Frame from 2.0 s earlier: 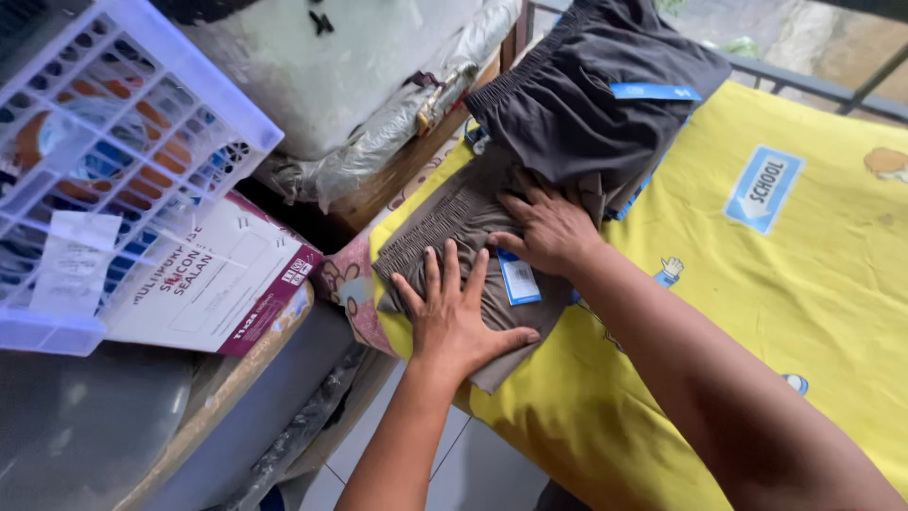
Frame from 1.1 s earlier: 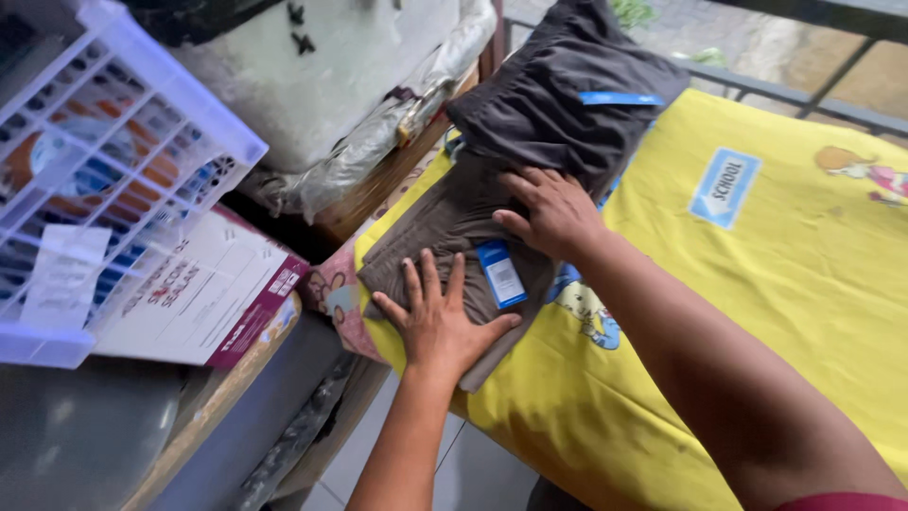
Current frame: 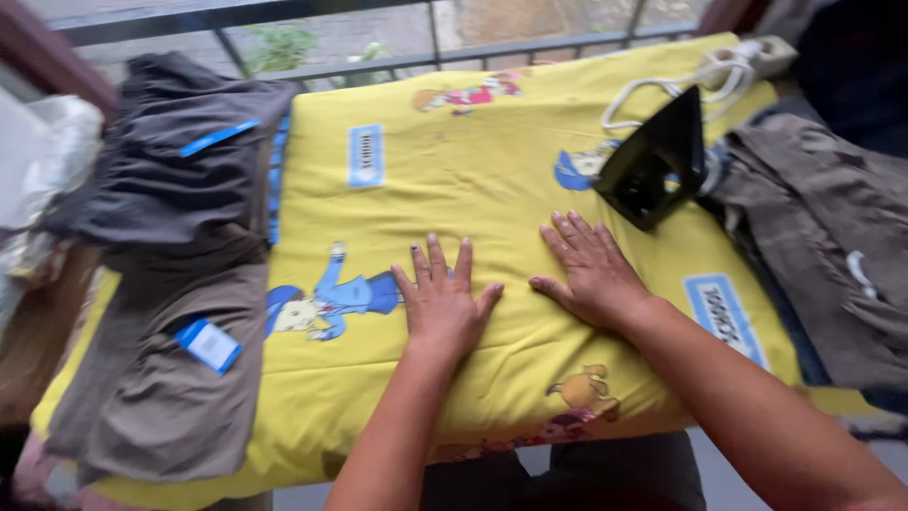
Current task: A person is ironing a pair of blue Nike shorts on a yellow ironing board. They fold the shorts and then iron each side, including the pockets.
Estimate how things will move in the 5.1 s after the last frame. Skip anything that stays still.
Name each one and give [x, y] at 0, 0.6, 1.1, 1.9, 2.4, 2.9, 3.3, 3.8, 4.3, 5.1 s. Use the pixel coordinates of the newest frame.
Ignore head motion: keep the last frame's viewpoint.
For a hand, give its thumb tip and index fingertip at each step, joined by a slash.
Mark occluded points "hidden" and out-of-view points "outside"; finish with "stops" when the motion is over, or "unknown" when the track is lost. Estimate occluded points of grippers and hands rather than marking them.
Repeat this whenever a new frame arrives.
gray-brown Nike shorts: [844, 227] [844, 227] outside outside outside outside [887, 276] [500, 303] [460, 300] [489, 312]
left hand: [501, 287]/[466, 244] [631, 283]/[641, 275] [750, 246]/[750, 247] [805, 223]/[702, 199] [748, 220]/[735, 240] [736, 233]/[764, 217] [639, 271]/[627, 231] [334, 255]/[334, 239] [297, 305]/[304, 298] [377, 308]/[360, 317]
right hand: [529, 282]/[544, 233] [681, 276]/[689, 272] [807, 270]/[872, 211] outside [817, 270]/[805, 259] [754, 305]/[766, 264] [809, 279]/[845, 245] [600, 311]/[622, 266] [598, 273]/[610, 273] [580, 300]/[607, 303]

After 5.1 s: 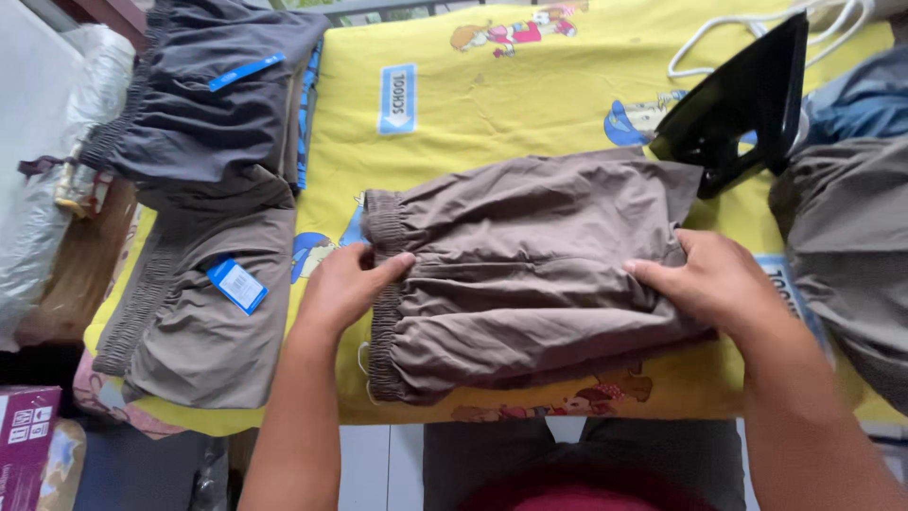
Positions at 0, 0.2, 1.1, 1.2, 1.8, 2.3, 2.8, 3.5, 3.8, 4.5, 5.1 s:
gray-brown Nike shorts: [528, 273] [527, 265] [488, 209] [491, 208] [483, 217] [487, 222] [497, 219] [492, 221] [482, 225] [496, 238] [506, 234]
left hand: [409, 259]/[392, 267] [385, 232]/[381, 238] [368, 286]/[321, 224] [365, 259]/[327, 203] [469, 281]/[414, 192] [470, 165]/[432, 130] [510, 212]/[496, 157] [412, 133]/[419, 127] [499, 110]/[501, 114] [565, 129]/[572, 102] [610, 106]/[606, 96]
right hand: [628, 268]/[657, 273] [620, 259]/[624, 235] [636, 230]/[642, 212] [644, 219]/[640, 206] [553, 256]/[602, 193] [485, 175]/[524, 123] [505, 253]/[524, 183] [584, 201]/[603, 154] [570, 207]/[549, 191] [606, 208]/[639, 165] [604, 203]/[626, 159]

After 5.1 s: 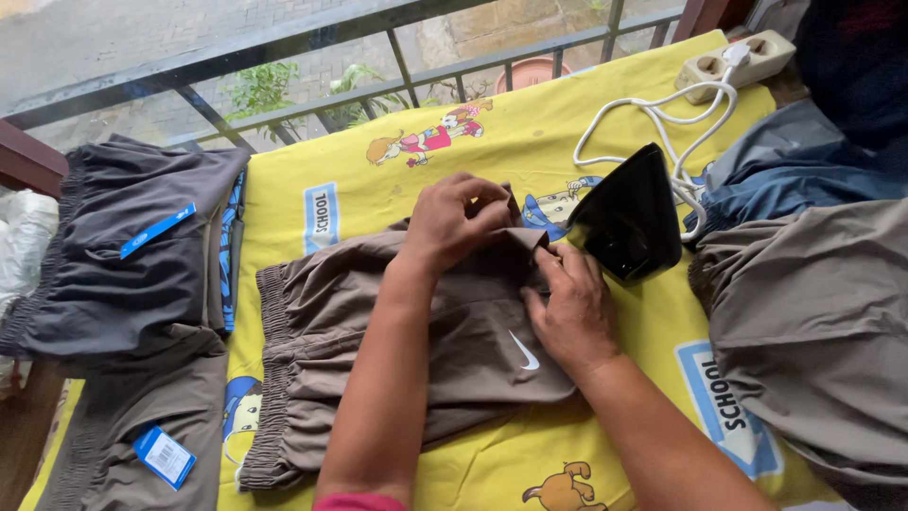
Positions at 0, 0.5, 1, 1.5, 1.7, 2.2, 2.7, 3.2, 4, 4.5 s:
gray-brown Nike shorts: [433, 345] [438, 344] [417, 326] [406, 331] [409, 331] [405, 336] stops
left hand: [508, 208]/[505, 196] [486, 201]/[486, 185] [412, 240]/[380, 228] [340, 240]/[322, 230] [427, 316]/[401, 277] [440, 436]/[413, 341] [439, 459]/[420, 344] [408, 316]/[368, 265] [466, 404]/[419, 309] [466, 385]/[416, 296]
right hand: [527, 294]/[538, 251] [529, 293]/[551, 233] [495, 342]/[495, 289] [492, 333]/[491, 285] [488, 300]/[477, 262] [446, 296]/[467, 229] [452, 329]/[464, 254] [430, 271]/[457, 220] [460, 350]/[470, 274] [605, 292]/[630, 309]

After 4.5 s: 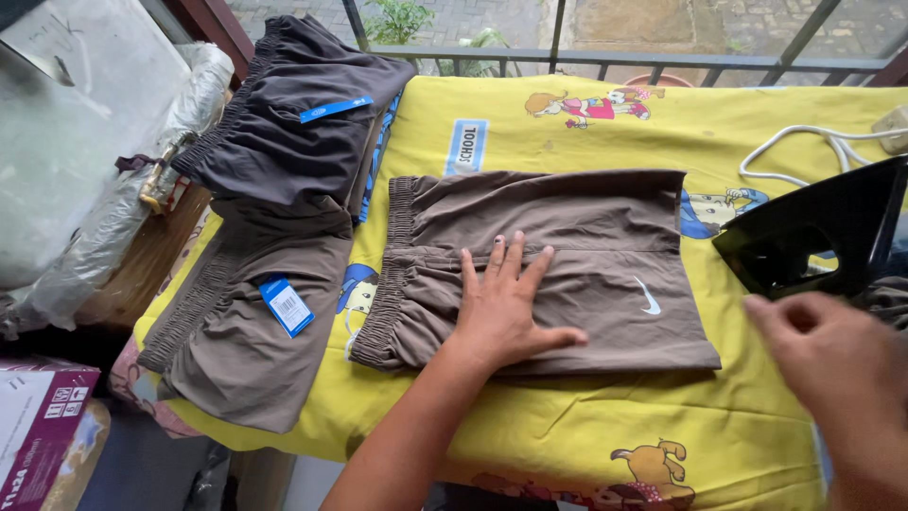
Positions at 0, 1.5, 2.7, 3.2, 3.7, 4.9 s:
black iron with white cord: [823, 234] [647, 232] [587, 225] [531, 220] [454, 214] [637, 246]
left hand: [587, 340]/[550, 247] [490, 194]/[477, 188] [530, 249]/[497, 176] [428, 147]/[436, 132] [332, 150]/[357, 113] [550, 253]/[525, 194]
right hand: [748, 303]/[764, 329] [626, 205]/[662, 209] [561, 210]/[576, 190] [516, 217]/[521, 193] [439, 213]/[447, 188] [608, 211]/[651, 224]

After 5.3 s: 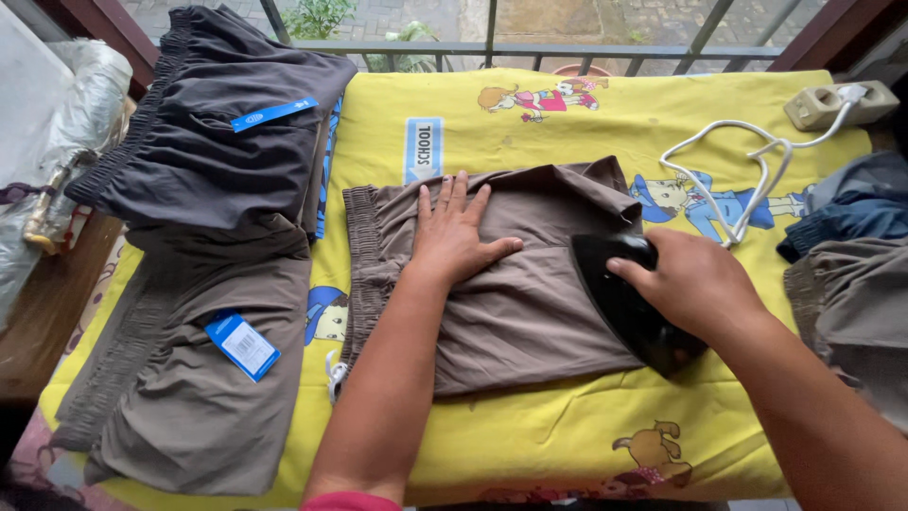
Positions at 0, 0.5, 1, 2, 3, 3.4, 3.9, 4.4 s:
black iron with white cord: [638, 301] [591, 305] [553, 334] [445, 364] [624, 311] [630, 250] [630, 219] [589, 210]
left hand: [521, 243]/[486, 186] [502, 353]/[451, 279] [402, 326]/[384, 258] [248, 377]/[268, 310] [451, 348]/[412, 290] [580, 326]/[540, 250] stops
right hand: [613, 265]/[652, 269] [573, 305]/[577, 279] [536, 343]/[547, 315] [421, 373]/[437, 339] [600, 278]/[648, 278] [609, 208]/[640, 201] [608, 185]/[637, 179] [562, 199]/[575, 174]

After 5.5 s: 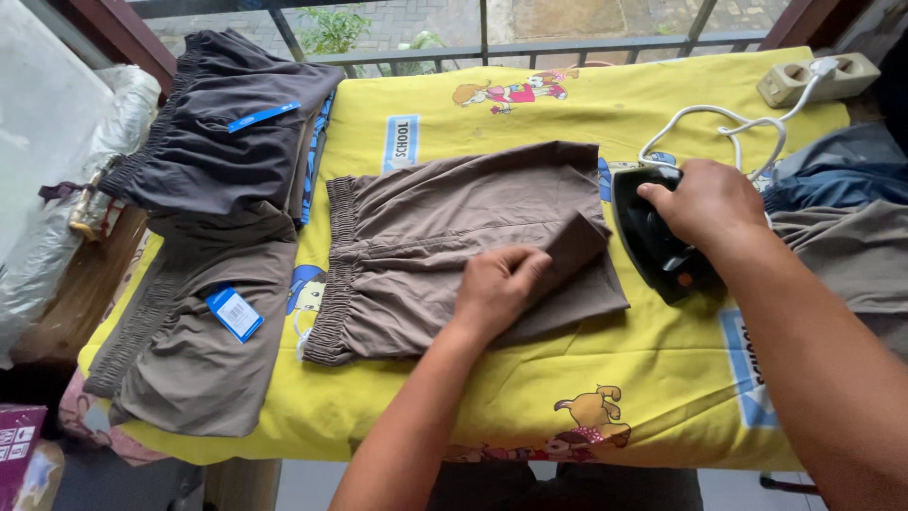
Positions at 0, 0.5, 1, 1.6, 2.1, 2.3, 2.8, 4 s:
black iron with white cord: [664, 231] [604, 262] [546, 240] [551, 263] [512, 275] [502, 276] [465, 302] [453, 306]
left hand: [545, 259]/[546, 267] [490, 277]/[509, 258] [538, 332]/[519, 295] [493, 354]/[493, 313] [403, 364]/[414, 350] [401, 370]/[415, 355] [452, 225]/[449, 204] [429, 202]/[428, 188]
right hand: [641, 187]/[682, 193] [575, 255]/[601, 235] [516, 196]/[551, 190] [532, 249]/[548, 228] [496, 279]/[508, 253] [482, 276]/[493, 252] [463, 308]/[467, 282] [437, 318]/[444, 294]

